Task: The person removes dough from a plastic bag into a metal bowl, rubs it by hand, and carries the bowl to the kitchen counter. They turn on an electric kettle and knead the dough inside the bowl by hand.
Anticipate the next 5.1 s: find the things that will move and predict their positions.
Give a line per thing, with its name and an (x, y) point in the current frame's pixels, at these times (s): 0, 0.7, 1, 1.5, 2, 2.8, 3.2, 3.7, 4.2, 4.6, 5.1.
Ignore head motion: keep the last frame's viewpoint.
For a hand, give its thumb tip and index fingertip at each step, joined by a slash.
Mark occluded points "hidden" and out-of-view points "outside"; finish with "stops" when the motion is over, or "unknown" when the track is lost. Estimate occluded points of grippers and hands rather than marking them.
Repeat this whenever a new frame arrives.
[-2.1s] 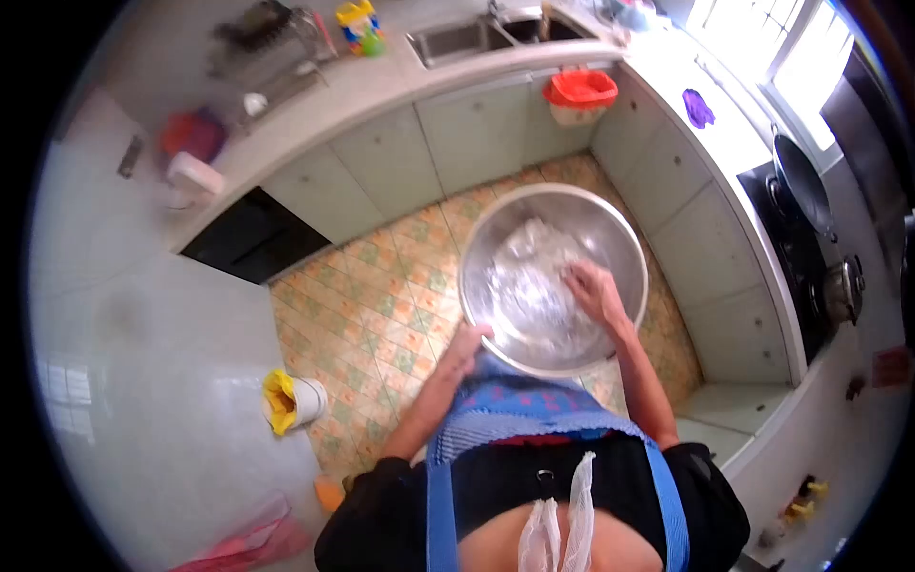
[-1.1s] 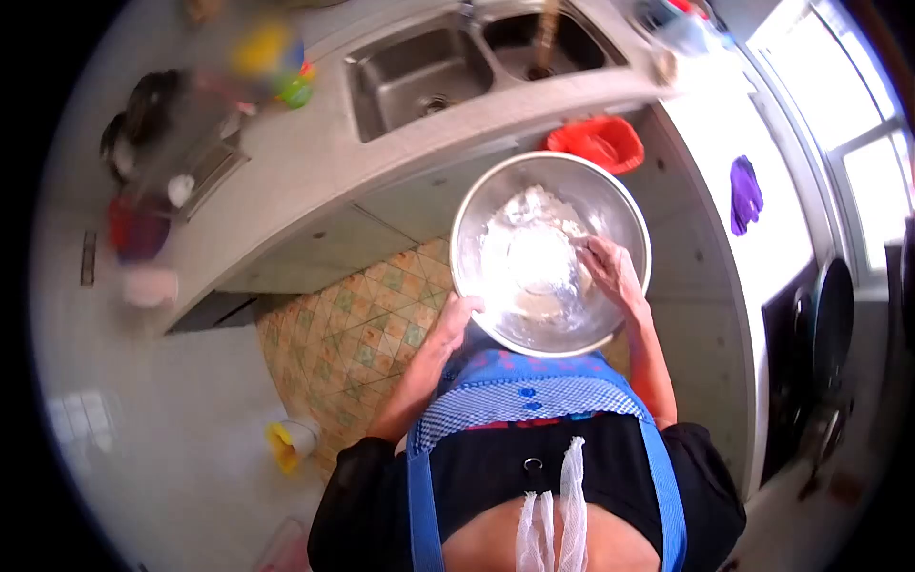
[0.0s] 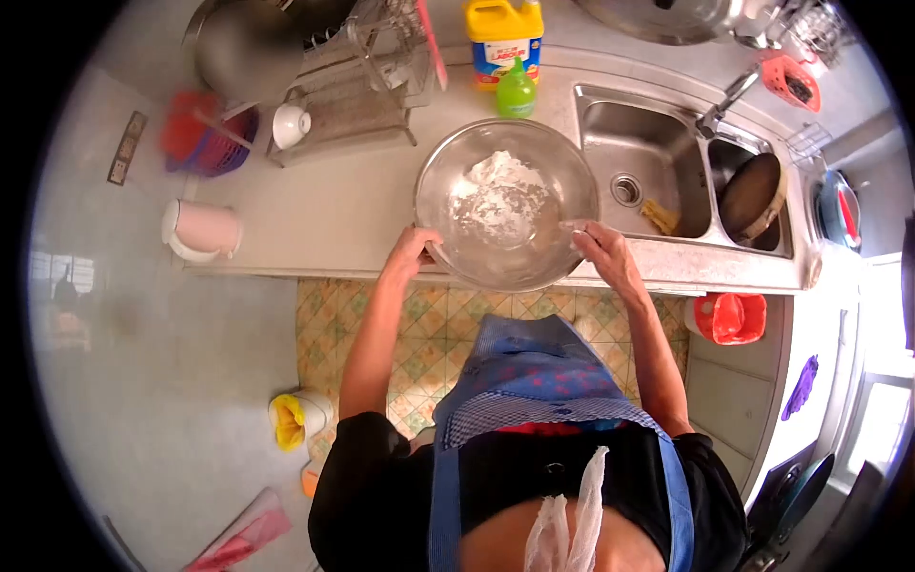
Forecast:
large metal bowl: (506, 204) (505, 208) (504, 209) (529, 218) (535, 220) (537, 218) stops
left hand: (440, 233)/(444, 231) (390, 232)/(397, 223) (404, 234)/(410, 235) (494, 253)/(491, 218) (455, 254)/(459, 251) (439, 290)/(439, 275) (471, 280)/(499, 275) (503, 263)/(541, 257) (562, 248)/(533, 207) (574, 279)/(573, 248) (233, 296)/(230, 294)
right hand: (578, 236)/(575, 238) (570, 232)/(560, 229) (569, 236)/(559, 233) (564, 253)/(561, 250) (588, 258)/(589, 261) (568, 262)/(564, 264) (565, 236)/(557, 222) (537, 187)/(556, 157) (559, 187)/(529, 193) (566, 187)/(562, 178) (523, 200)/(523, 195)

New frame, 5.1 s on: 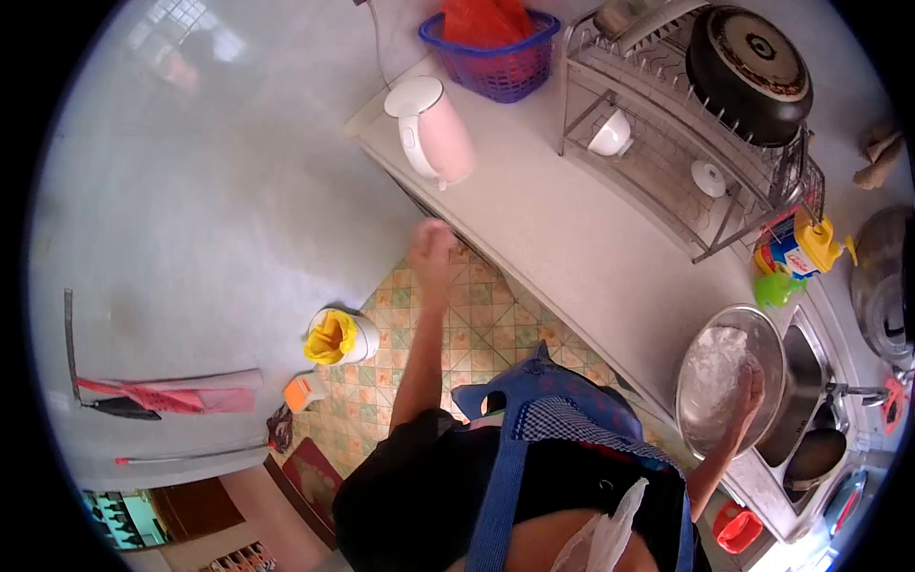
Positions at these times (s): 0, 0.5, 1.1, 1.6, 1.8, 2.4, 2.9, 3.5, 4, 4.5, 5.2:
large metal bowl: (731, 382) (729, 368) (724, 375) stops
pink electric kettle: (430, 133) (418, 129) (419, 124) (559, 214) (648, 258) (733, 298) (746, 306) stops
white dough lump: (725, 345) (725, 345) (725, 345) (717, 326) (738, 345) (725, 399) (726, 407) stops
left hand: (448, 235)/(446, 229) (417, 135)/(409, 139) (379, 136)/(373, 130) (483, 208)/(479, 180) (596, 250)/(598, 215) (729, 286)/(732, 266) (749, 295)/(750, 279) (760, 297)/(761, 276) stops
right hand: (748, 371)/(745, 364) (749, 371)/(751, 362) (741, 380)/(741, 380) (719, 343)/(739, 322) (738, 355)/(756, 346) (736, 413)/(748, 409) (740, 421)/(743, 412) stops

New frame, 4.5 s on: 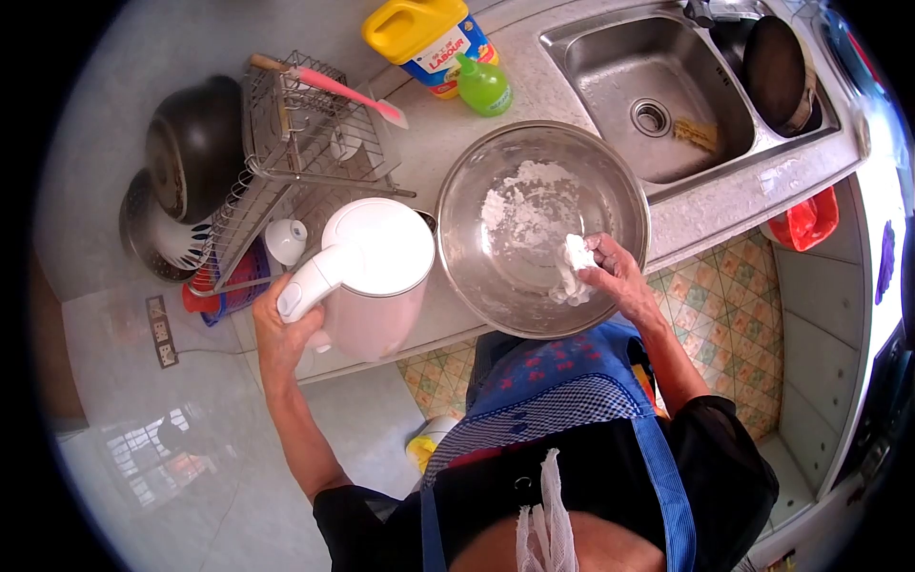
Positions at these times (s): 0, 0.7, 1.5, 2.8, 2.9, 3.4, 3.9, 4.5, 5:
large metal bowl: (542, 229) (543, 228) (543, 228) (539, 229) (537, 230) (509, 231) (506, 235) (518, 225) (516, 225)
pink electric kettle: (370, 276) (372, 275) (376, 263) (369, 247) (358, 251) (286, 344) (246, 371) (254, 349) (255, 351)
white dough lump: (578, 253) (578, 254) (579, 253) (581, 255) (584, 255) (563, 224) (541, 220) (572, 231) (566, 232)
left hand: (315, 309)/(315, 288) (316, 307)/(314, 285) (318, 295)/(316, 276) (318, 284)/(315, 261) (307, 300)/(303, 275) (269, 379)/(261, 372) (246, 389)/(243, 390) (256, 369)/(253, 372) (258, 374)/(254, 377)
right hand: (578, 272)/(580, 250) (579, 272)/(580, 251) (579, 272)/(581, 250) (579, 275)/(580, 251) (582, 276)/(582, 249) (551, 250)/(551, 226) (528, 245)/(537, 226) (554, 263)/(567, 232) (554, 253)/(561, 229)

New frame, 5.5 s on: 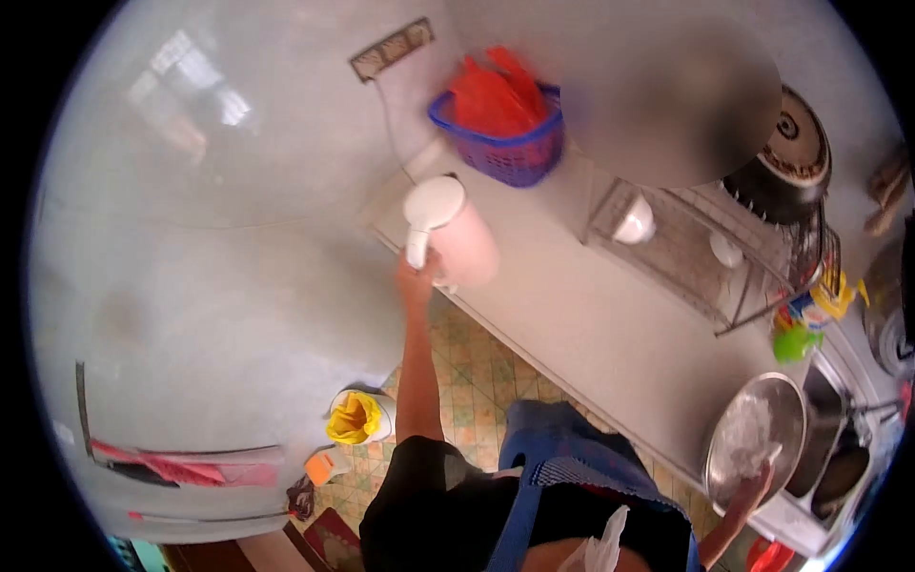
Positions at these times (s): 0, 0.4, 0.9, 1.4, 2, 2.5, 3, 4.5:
large metal bowl: (755, 442) (750, 433) (750, 434) (751, 427) (747, 447) (740, 438) stops
white dough lump: (769, 455) (782, 438) (769, 441) (767, 439) (754, 458) (742, 474) (762, 451) (744, 407)
left hand: (434, 252)/(416, 245) (386, 193)/(374, 192) (464, 79)/(455, 66) (450, 59)/(442, 53) (465, 60)/(462, 62) (412, 48)/(416, 43) (588, 283)/(591, 271) (700, 407)/(705, 382)
right hand: (762, 468)/(764, 456) (764, 445)/(780, 433) (773, 443)/(782, 434) (759, 442)/(776, 442) (742, 460)/(768, 468) (760, 475)/(761, 474) (759, 449)/(769, 446) (737, 408)/(745, 408)

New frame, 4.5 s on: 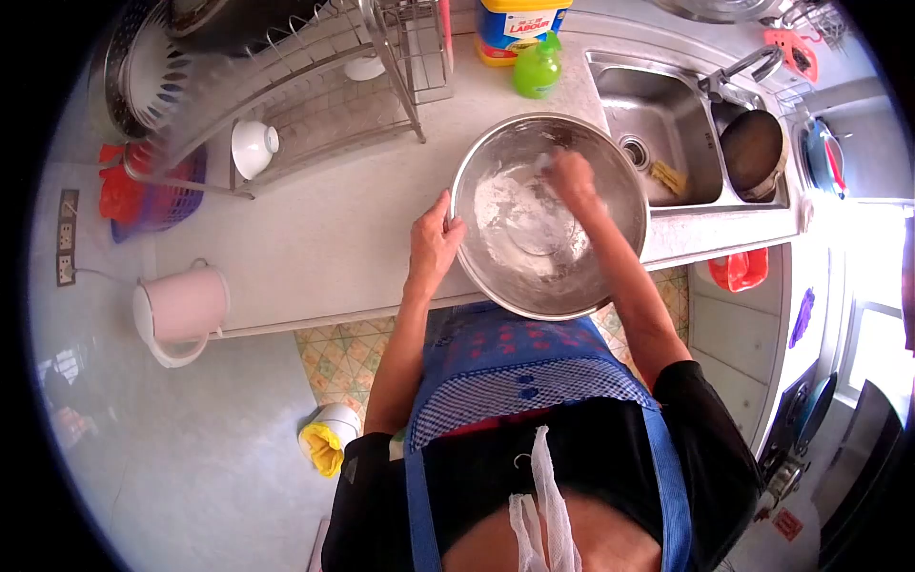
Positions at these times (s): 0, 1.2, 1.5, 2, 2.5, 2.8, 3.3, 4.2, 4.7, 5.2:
large metal bowl: (549, 214) (547, 217) (547, 219) (546, 219) (538, 221) stops
white dough lump: (548, 166) (575, 174) (498, 171) (489, 213) (477, 216) (478, 221) (484, 215) (482, 218) stops
left hand: (460, 221)/(447, 192) (458, 220)/(448, 191) (458, 220)/(447, 192) (457, 221)/(446, 191) (449, 226)/(436, 197) (457, 183)/(449, 158) (453, 181)/(449, 156) stops
right hand: (540, 173)/(551, 165) (567, 181)/(583, 165) (503, 183)/(504, 163) (489, 229)/(493, 207) (484, 231)/(489, 187) (481, 225)/(481, 202) (494, 225)/(493, 200) (496, 205)/(504, 178) (486, 242)/(488, 230) (484, 211)/(492, 192)

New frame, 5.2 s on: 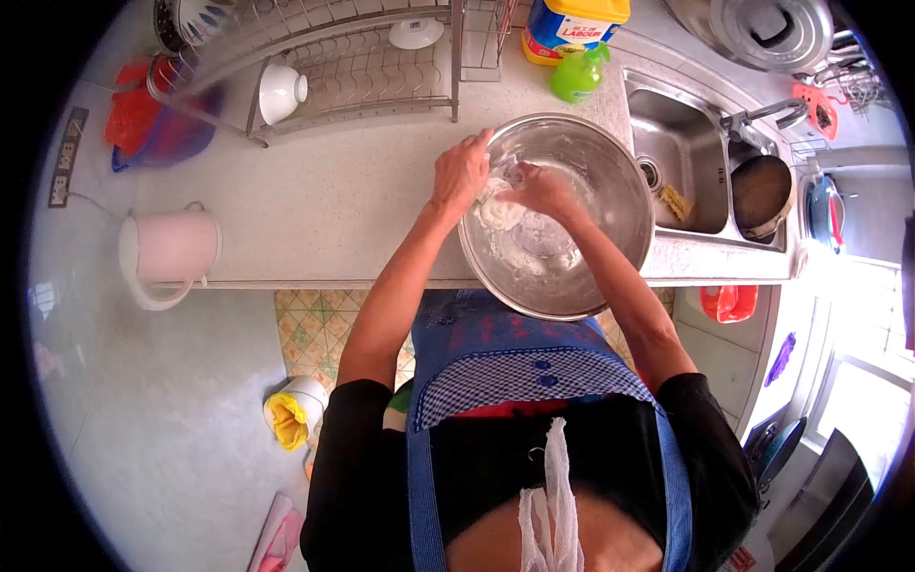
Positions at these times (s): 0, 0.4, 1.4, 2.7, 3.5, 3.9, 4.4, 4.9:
white dough lump: (499, 206) (498, 238) (493, 214) (492, 208) (487, 225) (492, 207) (519, 212) (514, 196)
right hand: (507, 197)/(516, 180) (514, 257)/(510, 243) (497, 230)/(499, 200) (511, 188)/(513, 177) (488, 237)/(489, 217) (498, 179)/(513, 165) (520, 230)/(520, 193) (503, 201)/(515, 184)

